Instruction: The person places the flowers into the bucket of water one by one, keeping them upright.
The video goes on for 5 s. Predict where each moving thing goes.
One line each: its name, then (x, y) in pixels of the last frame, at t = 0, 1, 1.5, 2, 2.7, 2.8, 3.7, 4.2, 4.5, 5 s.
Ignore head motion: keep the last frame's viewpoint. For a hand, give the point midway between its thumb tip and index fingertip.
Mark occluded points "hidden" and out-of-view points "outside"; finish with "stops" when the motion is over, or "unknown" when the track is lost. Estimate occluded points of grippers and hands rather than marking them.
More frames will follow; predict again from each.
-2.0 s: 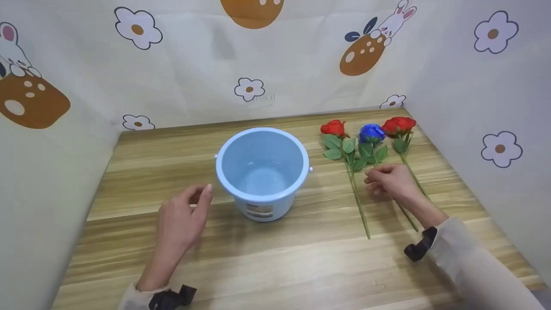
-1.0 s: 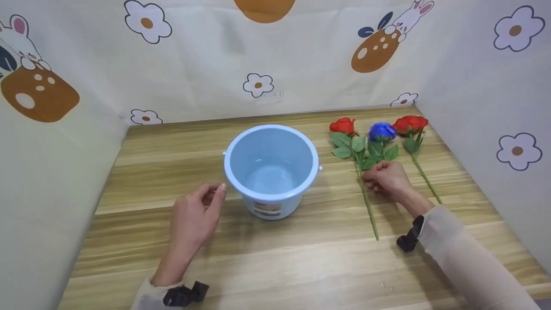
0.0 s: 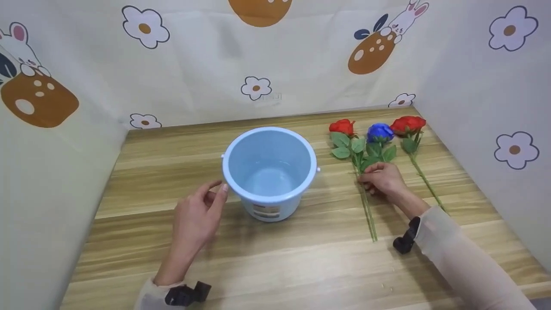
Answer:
left hand: (221, 186) (222, 181) (223, 181) (223, 180) (224, 175) stops
right hand: (358, 180) (354, 178) (352, 181) (352, 179) (349, 179) (350, 179) (350, 177) stops

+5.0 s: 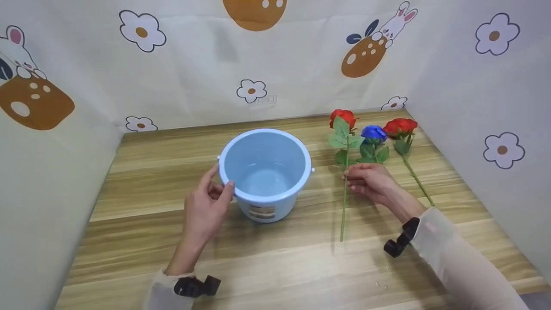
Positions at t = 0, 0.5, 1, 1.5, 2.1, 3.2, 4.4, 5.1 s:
red rose with leafy green stem: (348, 152) (347, 150) (346, 149) (344, 148) (342, 148) (341, 146) stops
right hand: (342, 174) (343, 175) (340, 174) (339, 172) (337, 171) (335, 169) stops

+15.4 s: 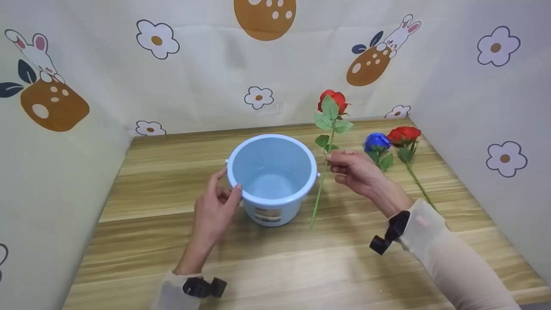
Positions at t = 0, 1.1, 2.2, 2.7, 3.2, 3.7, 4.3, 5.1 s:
red rose with leafy green stem: (331, 136) (328, 130) (331, 129) (331, 123) (324, 115) (314, 110) (297, 108) (274, 113)
right hand: (324, 160) (320, 153) (321, 147) (319, 139) (311, 135) (301, 135) (287, 136) (269, 144)

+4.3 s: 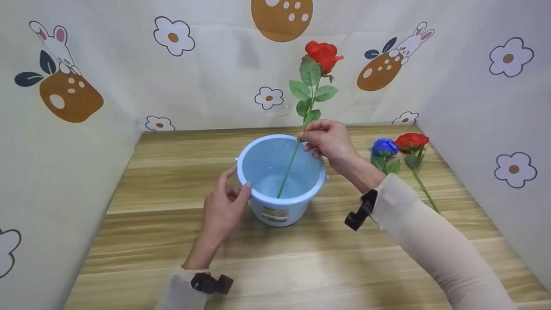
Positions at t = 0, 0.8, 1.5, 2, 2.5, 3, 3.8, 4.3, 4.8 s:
red rose with leafy green stem: (309, 109) (286, 114) (270, 116) (264, 119) (260, 125) (255, 133) (253, 142) (252, 143) (256, 142)
right hand: (297, 137) (279, 144) (266, 145) (263, 148) (261, 153) (258, 158) (258, 165) (257, 166) (261, 162)

